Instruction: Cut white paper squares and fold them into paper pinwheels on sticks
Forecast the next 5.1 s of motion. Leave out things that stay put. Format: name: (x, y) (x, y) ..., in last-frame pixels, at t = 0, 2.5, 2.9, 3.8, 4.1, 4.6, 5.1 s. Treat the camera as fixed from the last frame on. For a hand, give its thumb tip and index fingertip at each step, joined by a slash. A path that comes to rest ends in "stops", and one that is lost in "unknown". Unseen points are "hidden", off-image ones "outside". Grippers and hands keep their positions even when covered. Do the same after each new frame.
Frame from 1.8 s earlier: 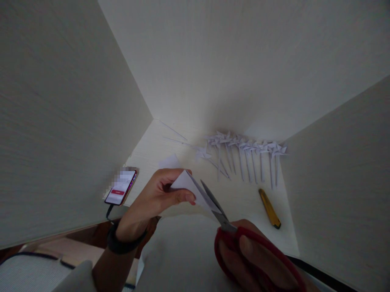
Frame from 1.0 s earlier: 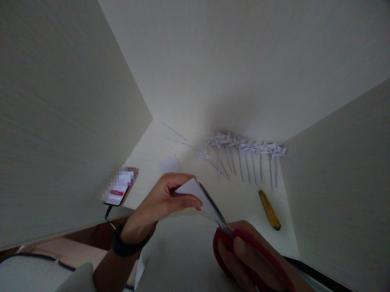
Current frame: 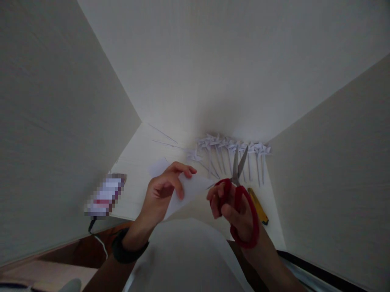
red-handled scissors: (235, 188) (223, 227) (223, 228) (226, 217) (217, 198) (219, 187) (219, 187)
white paper square with diagonal slits: (189, 190) (193, 195) (195, 201) (182, 178) (186, 181) (189, 181) (192, 187)
left hand: (191, 196)/(182, 201) (196, 195)/(184, 202) (200, 199)/(189, 203) (182, 178)/(181, 162) (182, 171)/(189, 170) (178, 168)/(190, 169) (182, 173)/(195, 174)
right hand: (219, 207)/(220, 201) (231, 227)/(225, 264) (224, 227)/(224, 263) (218, 219)/(225, 227) (217, 200)/(218, 194) (200, 183)/(200, 172) (201, 180)/(199, 182)

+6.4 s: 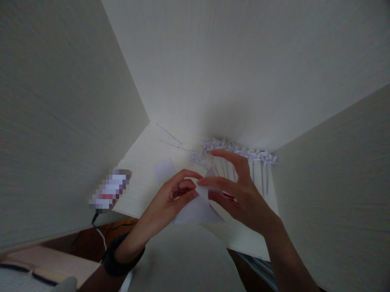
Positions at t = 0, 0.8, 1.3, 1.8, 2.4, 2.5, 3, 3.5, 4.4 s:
white paper square with diagonal slits: (200, 204) (195, 199) (205, 198) (201, 193) (198, 192) (198, 192) (197, 192) (199, 195) (200, 212)
left hand: (201, 189)/(201, 181) (197, 188)/(194, 170) (196, 204)/(202, 180) (202, 188)/(197, 178) (201, 187)/(193, 176) (201, 187)/(193, 177) (197, 186)/(191, 177) (198, 188)/(192, 179) (201, 180)/(205, 181)
right hand: (211, 189)/(196, 184) (206, 189)/(199, 189) (209, 186)/(204, 186) (207, 186)/(206, 185) (214, 173)/(213, 173) (214, 173)/(214, 172) (213, 175)/(212, 171) (215, 175)/(213, 176) (205, 176)/(200, 178)

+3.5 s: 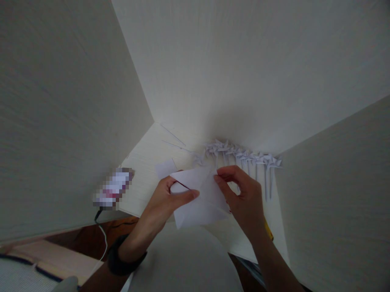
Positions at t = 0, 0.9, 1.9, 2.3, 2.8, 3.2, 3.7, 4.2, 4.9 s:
white paper square with diagonal slits: (200, 196) (202, 213) (197, 215) (200, 212) (203, 211) (196, 210) (211, 203) (219, 214) (212, 214)
left hand: (200, 189)/(194, 180) (203, 181)/(207, 182) (204, 188)/(206, 191) (202, 188)/(200, 193) (201, 190)/(201, 195) (205, 191)/(205, 196) (197, 188)/(200, 183) (215, 189)/(214, 188) (217, 189)/(218, 191)
right hand: (217, 177)/(215, 177) (208, 177)/(203, 179) (207, 183)/(208, 186) (215, 181)/(214, 168) (212, 185)/(209, 182) (206, 183)/(204, 191) (225, 186)/(224, 190) (222, 184)/(221, 184) (222, 193)/(214, 186)

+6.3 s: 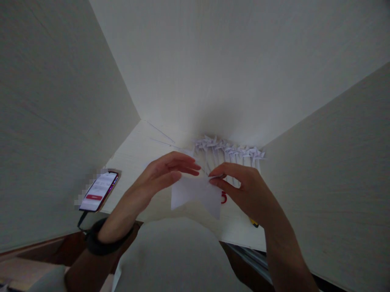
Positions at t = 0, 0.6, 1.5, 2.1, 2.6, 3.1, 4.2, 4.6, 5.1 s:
white paper square with diagonal slits: (197, 191) (206, 207) (206, 210) (206, 204) (201, 194) (196, 194) (205, 208) (203, 207) (205, 199)
left hand: (190, 173)/(197, 166) (207, 180)/(210, 175) (207, 179)/(208, 182) (207, 182)/(210, 189) (195, 172)/(191, 181) (180, 165)/(178, 175) (208, 183)/(208, 177) (209, 179)/(210, 187) (208, 181)/(214, 190)
right hand: (211, 178)/(208, 181) (212, 173)/(212, 171) (209, 178)/(206, 176) (208, 179)/(207, 180) (210, 180)/(211, 162) (213, 194)/(215, 180) (211, 174)/(212, 167) (212, 175)/(207, 180) (209, 179)/(206, 178)

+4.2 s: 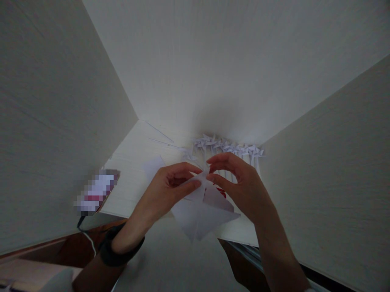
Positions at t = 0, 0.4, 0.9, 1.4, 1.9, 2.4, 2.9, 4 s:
red-handled scissors: (221, 192) (221, 192) (221, 192) (221, 192) (210, 188) (210, 180) (234, 202) (235, 209)
white paper square with diagonal slits: (201, 207) (199, 206) (201, 197) (199, 200) (183, 202) (166, 211) (156, 221) (141, 227)
left hand: (204, 182)/(204, 176) (205, 178)/(206, 186) (204, 180)/(209, 188) (201, 182)/(201, 190) (192, 179)/(193, 187) (178, 186)/(177, 196) (177, 200)/(175, 207) (171, 214)/(164, 224)
right hand: (207, 173)/(208, 166) (208, 174)/(203, 179) (205, 177)/(202, 176) (201, 176)/(203, 182) (213, 188)/(213, 182) (209, 184)/(209, 181) (220, 225)/(236, 205) (226, 232)/(239, 212)

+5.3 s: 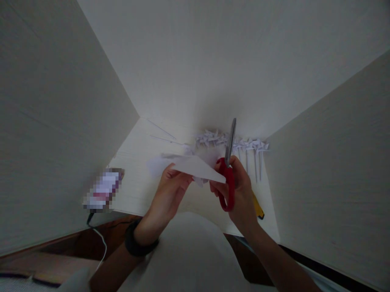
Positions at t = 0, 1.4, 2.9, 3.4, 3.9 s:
red-handled scissors: (227, 166) (232, 158) hidden (210, 197) (216, 213)
white paper square with diagonal slits: (194, 166) (177, 158) (151, 151) (159, 152) (155, 152)
left hand: (198, 167)/(197, 166) (187, 173)/(185, 168) (167, 159)/(158, 147) (178, 163)/(164, 149) (180, 156)/(173, 156)

